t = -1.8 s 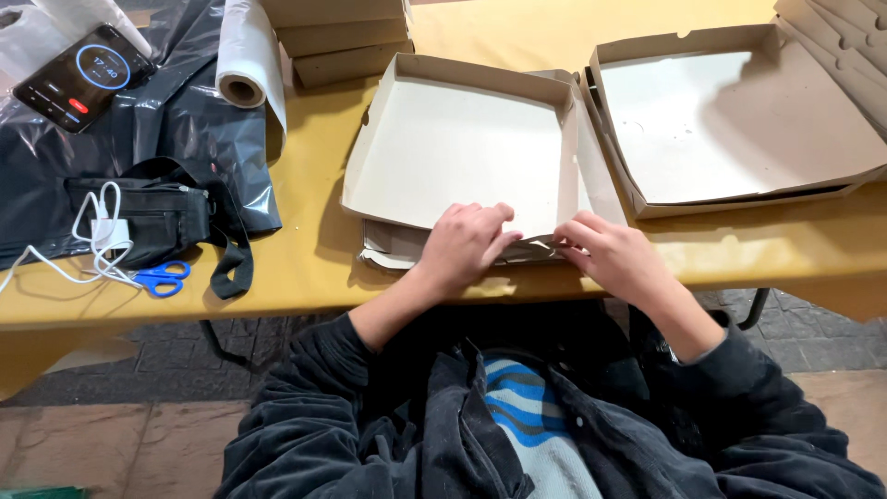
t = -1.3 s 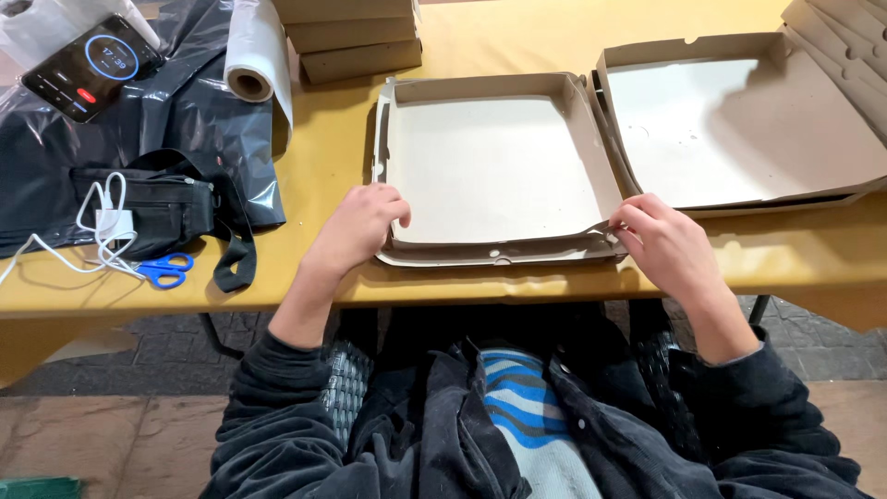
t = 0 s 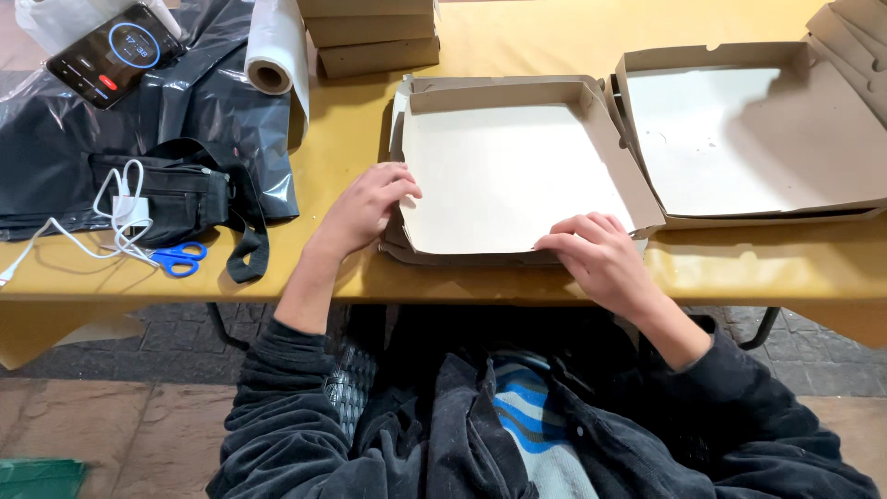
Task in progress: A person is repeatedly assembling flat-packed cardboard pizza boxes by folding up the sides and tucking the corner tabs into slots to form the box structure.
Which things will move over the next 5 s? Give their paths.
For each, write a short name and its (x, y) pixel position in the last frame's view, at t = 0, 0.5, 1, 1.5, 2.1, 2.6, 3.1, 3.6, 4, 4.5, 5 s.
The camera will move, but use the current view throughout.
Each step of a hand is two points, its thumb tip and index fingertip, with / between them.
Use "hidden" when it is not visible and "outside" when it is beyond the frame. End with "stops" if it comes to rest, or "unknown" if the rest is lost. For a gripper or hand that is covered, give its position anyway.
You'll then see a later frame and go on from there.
cardboard pizza box tray: (516, 169) (523, 206) (487, 168) (503, 150) (502, 172) stops
left hand: (396, 197)/(416, 196) (402, 222)/(401, 182) (406, 215)/(372, 203) (460, 226)/(420, 219) (504, 274)/(515, 255) (473, 264)/(475, 263) (489, 269)/(476, 264) (451, 238)/(438, 231) (423, 236)/(423, 240) (395, 224)/(400, 231) (400, 224)/(408, 223)
right hand: (557, 246)/(542, 245) (618, 261)/(614, 265) (620, 216)/(632, 185) (626, 222)/(653, 185) (569, 238)/(570, 218) (564, 248)/(558, 223) (530, 280)/(523, 253) (608, 222)/(596, 225) (648, 213)/(631, 198) (632, 226)/(622, 207) (633, 231)/(621, 211)

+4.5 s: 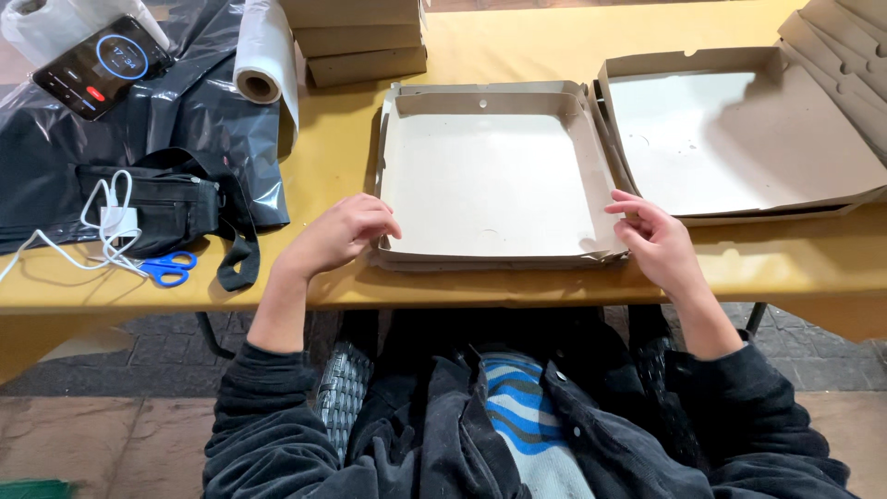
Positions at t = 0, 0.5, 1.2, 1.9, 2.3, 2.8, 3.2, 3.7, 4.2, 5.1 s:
cardboard pizza box tray: (741, 133) (741, 133) (741, 133) (741, 133) (741, 133) (741, 133) (741, 133) (741, 133) (741, 133) (750, 104)
left hand: (387, 230)/(392, 237) (392, 230)/(400, 228) (412, 229)/(415, 226) (376, 227)/(403, 219) (383, 227)/(397, 237) (402, 253)/(393, 243) (416, 279)/(405, 230) (421, 275)/(410, 224) (460, 263)/(469, 235) (497, 279)/(511, 251)
right hand: (619, 226)/(609, 208) (621, 232)/(608, 212) (617, 224)/(609, 212) (608, 245)/(598, 231) (625, 245)/(602, 231) (628, 242)/(608, 221) (615, 236)/(606, 217) (594, 261)/(586, 233) (685, 213)/(683, 195) (764, 159)/(764, 155)

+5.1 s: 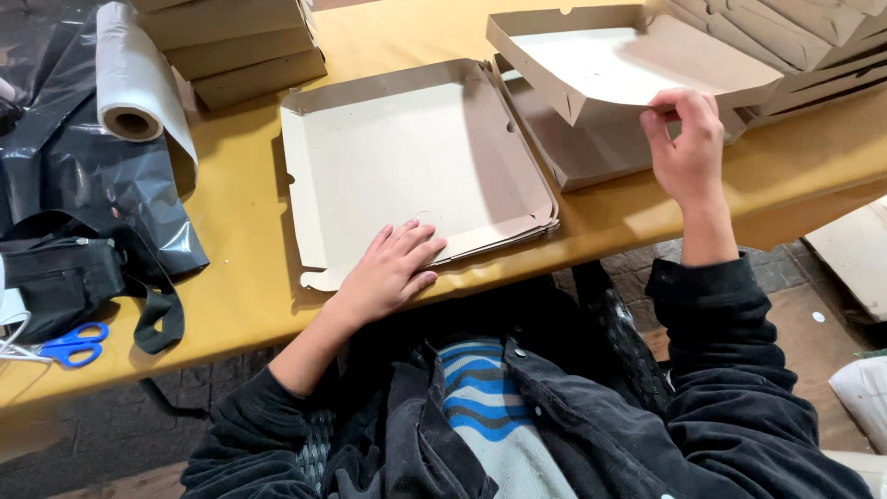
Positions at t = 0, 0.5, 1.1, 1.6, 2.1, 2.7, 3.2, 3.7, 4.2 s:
cardboard pizza box tray: (626, 62) (530, 103) (429, 153) (409, 164) (394, 168) stops
left hand: (434, 276)/(443, 245) (437, 269)/(436, 236) (394, 264)/(387, 252) (361, 252)/(379, 248) (334, 253)/(329, 233) (439, 224)/(435, 217) (510, 211)/(511, 203) (516, 215)/(512, 206) (512, 234)/(500, 229)
right hand: (651, 111)/(650, 108) (550, 166)/(556, 159) (457, 237)/(446, 230) (436, 265)/(422, 248) (457, 245)/(443, 230) (519, 207)/(519, 204) (518, 213)/(519, 201) (524, 203)/(522, 203) (531, 197)/(516, 194)

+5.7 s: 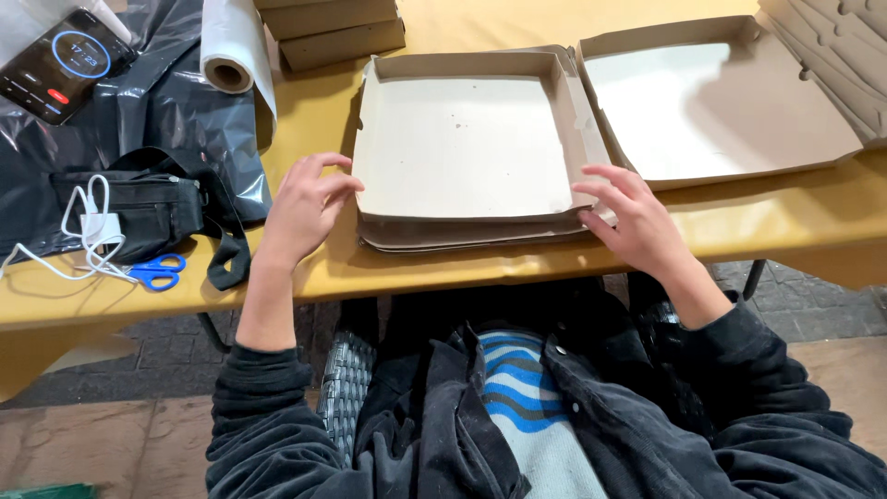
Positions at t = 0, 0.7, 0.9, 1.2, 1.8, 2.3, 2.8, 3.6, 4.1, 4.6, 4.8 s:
cardboard pizza box tray: (468, 141) (466, 146) (464, 146) (462, 144) (463, 151) (468, 181) (460, 153) stops
left hand: (353, 193)/(360, 192) (569, 222)/(567, 213) (565, 217)/(556, 218) (557, 213)/(547, 215) (555, 245)/(538, 239) (490, 307)/(504, 299) (396, 255)/(395, 249) (441, 243)/(433, 223) (569, 211)/(578, 205) (578, 210)/(588, 195) (577, 206)/(587, 197)
right hand: (583, 214)/(575, 187) (581, 209)/(580, 193) (578, 213)/(577, 197) (572, 217)/(571, 201) (580, 218)/(573, 202) (598, 203)/(581, 195) (577, 210)/(573, 202) (575, 214)/(576, 206) (578, 210)/(587, 195) (593, 203)/(587, 186) (595, 206)/(586, 187)

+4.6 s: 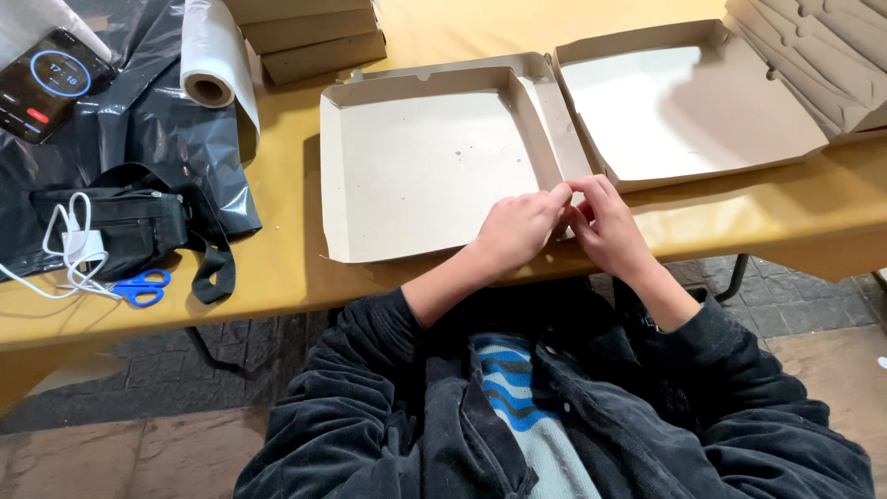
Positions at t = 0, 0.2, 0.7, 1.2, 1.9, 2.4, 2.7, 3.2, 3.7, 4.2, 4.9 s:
cardboard pizza box tray: (437, 164) (436, 163) (437, 164) (441, 166) (466, 156) (465, 160) (463, 159) (466, 158) (462, 170) stops
cardboard pizza box tray: (686, 104) (686, 104) (686, 104) (686, 104) (686, 104) (686, 104) (686, 104) (686, 104) (695, 96) (547, 79) (473, 132)
left hand: (556, 214)/(565, 199) (555, 210)/(564, 201) (554, 209)/(561, 201) (495, 248)/(487, 229) (404, 233)/(406, 222) (400, 256)/(396, 223) (400, 256)/(394, 225) (416, 251)/(406, 226) (500, 269)/(501, 236) (496, 271)/(500, 240) (564, 216)/(576, 193)
right hand: (570, 207)/(564, 190) (572, 209)/(563, 191) (567, 209)/(564, 188) (594, 225)/(574, 198) (598, 199)/(591, 180) (572, 221)/(591, 193) (572, 224)/(581, 192) (613, 188)/(620, 172) (642, 173)/(649, 170) (604, 192)/(605, 187) (575, 217)/(578, 207)

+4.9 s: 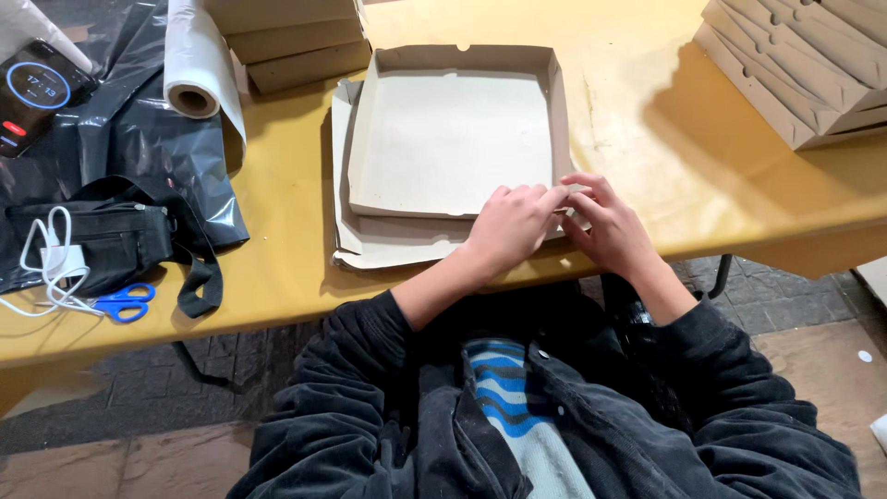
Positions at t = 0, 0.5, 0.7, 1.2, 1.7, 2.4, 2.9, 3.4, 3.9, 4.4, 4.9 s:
cardboard pizza box tray: (460, 136) (460, 134) (459, 134) (467, 139) (448, 155) (437, 159) (442, 160) (441, 162) (446, 162) (456, 170) (453, 174)
left hand: (552, 217)/(563, 194) (550, 210)/(554, 194) (547, 205)/(550, 195) (482, 208)/(471, 200) (387, 235)/(383, 243) (363, 223)/(373, 226) (366, 221)/(370, 229) (358, 218)/(370, 216) (357, 239)/(363, 241) (382, 247)/(387, 250) (380, 252)/(382, 252)
right hand: (563, 218)/(565, 208) (562, 219)/(562, 210) (559, 220)/(561, 210) (590, 214)/(593, 207) (583, 211)/(577, 206) (463, 250)/(452, 236) (461, 241)/(450, 238) (462, 241)/(454, 238) (477, 235)/(471, 236) (466, 254)/(464, 253) (471, 254)/(468, 258)

